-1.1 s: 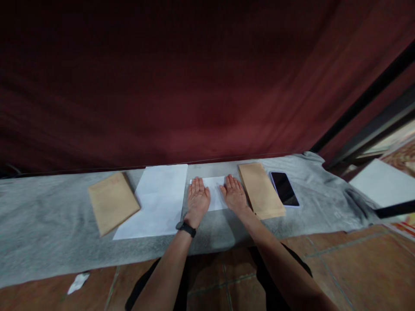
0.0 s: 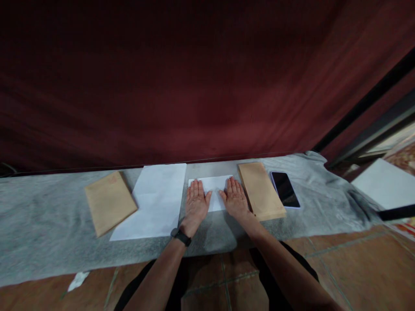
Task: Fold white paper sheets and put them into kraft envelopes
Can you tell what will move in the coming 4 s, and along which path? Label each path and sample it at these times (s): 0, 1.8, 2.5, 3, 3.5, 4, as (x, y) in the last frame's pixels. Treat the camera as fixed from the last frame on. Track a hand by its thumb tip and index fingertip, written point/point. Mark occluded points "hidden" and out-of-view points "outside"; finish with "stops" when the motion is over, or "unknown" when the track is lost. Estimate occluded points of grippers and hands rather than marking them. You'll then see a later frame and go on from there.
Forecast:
left hand: (209, 193)/(200, 182) (221, 205)/(229, 214) (216, 206)/(216, 193) (211, 207)/(204, 193) (212, 214)/(211, 196) (216, 221)/(210, 203)
right hand: (222, 193)/(229, 181) (233, 196)/(232, 194) (221, 206)/(219, 192) (222, 206)/(224, 191) (224, 208)/(225, 191) (223, 220)/(225, 200)

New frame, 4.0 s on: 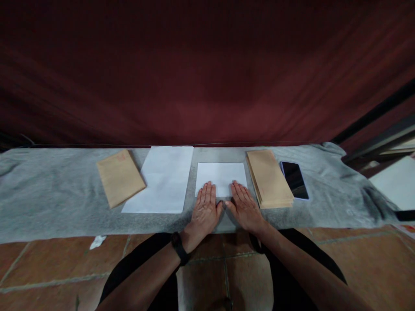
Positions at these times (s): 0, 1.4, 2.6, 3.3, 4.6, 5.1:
left hand: (220, 204)/(216, 187) (217, 191)/(215, 177) (224, 185)/(223, 172) (215, 182)/(209, 170) (220, 177)/(217, 165) (217, 177)/(211, 166)
right hand: (227, 204)/(231, 185) (225, 190)/(228, 177) (224, 183)/(224, 172) (229, 182)/(236, 170) (226, 175)/(230, 165) (229, 178)/(236, 165)

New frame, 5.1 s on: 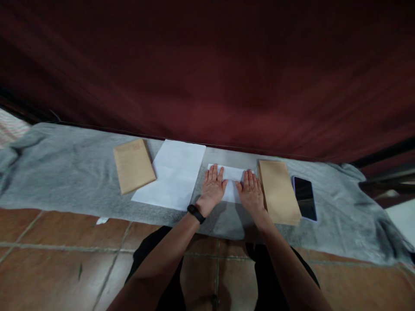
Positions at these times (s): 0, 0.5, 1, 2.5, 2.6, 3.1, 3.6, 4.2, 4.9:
left hand: (226, 181)/(221, 169) (223, 179)/(221, 167) (224, 181)/(221, 169) (225, 195)/(226, 180) (226, 195)/(223, 180) (222, 200)/(223, 184) (221, 211)/(216, 193) (225, 204)/(229, 189) (227, 202)/(220, 184)
right hand: (238, 184)/(246, 172) (232, 185)/(234, 173) (233, 186)/(236, 175) (230, 197)/(235, 182) (232, 197)/(238, 182) (231, 205)/(234, 188) (228, 216)/(237, 198) (227, 204)/(229, 189) (234, 202)/(241, 187)

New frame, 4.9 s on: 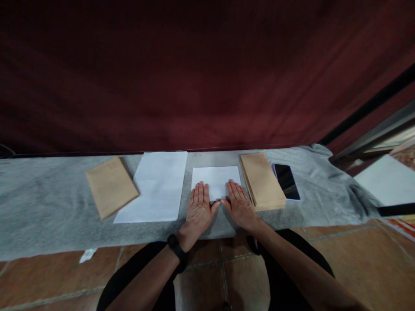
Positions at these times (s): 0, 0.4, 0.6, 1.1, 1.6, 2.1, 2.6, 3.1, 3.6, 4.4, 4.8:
folded white paper sheet: (216, 183) (216, 183) (216, 183) (216, 183) (216, 183) (216, 183) (216, 183) (216, 183) (216, 183) (217, 185) (222, 170)
left hand: (217, 202)/(207, 186) (211, 195)/(204, 181) (217, 195)/(216, 180) (214, 192)/(216, 179) (208, 191)/(204, 178) (214, 184)/(213, 171) (214, 180)/(214, 170) (207, 179)/(201, 169) (205, 181)/(198, 170) (206, 177)/(200, 162) unknown
right hand: (223, 201)/(228, 184) (225, 197)/(230, 181) (221, 193)/(223, 178) (219, 192)/(219, 180) (223, 191)/(230, 177) (219, 181)/(221, 171) (216, 177)/(217, 170) (224, 177)/(227, 167) (227, 173)/(226, 164) (230, 169)/(225, 170) (238, 159)/(235, 158)

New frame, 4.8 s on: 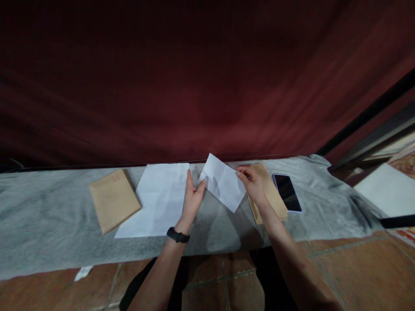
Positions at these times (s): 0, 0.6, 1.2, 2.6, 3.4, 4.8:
folded white paper sheet: (223, 182) (214, 187) (212, 187) (215, 193) stops
right hand: (239, 171)/(235, 171) (222, 210)/(213, 209) (227, 202)/(220, 193) (220, 215)/(224, 198) (218, 197)/(218, 185) (220, 189)/(223, 179)

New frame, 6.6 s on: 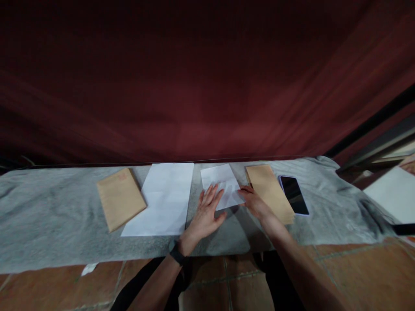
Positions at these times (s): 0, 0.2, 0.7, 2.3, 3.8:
folded white paper sheet: (220, 186) (219, 188) (221, 194) (222, 192) (219, 193)
left hand: (220, 211)/(223, 191) (217, 212)/(222, 197) (216, 216)/(224, 206) (208, 194)/(205, 202) (204, 194)/(203, 195)

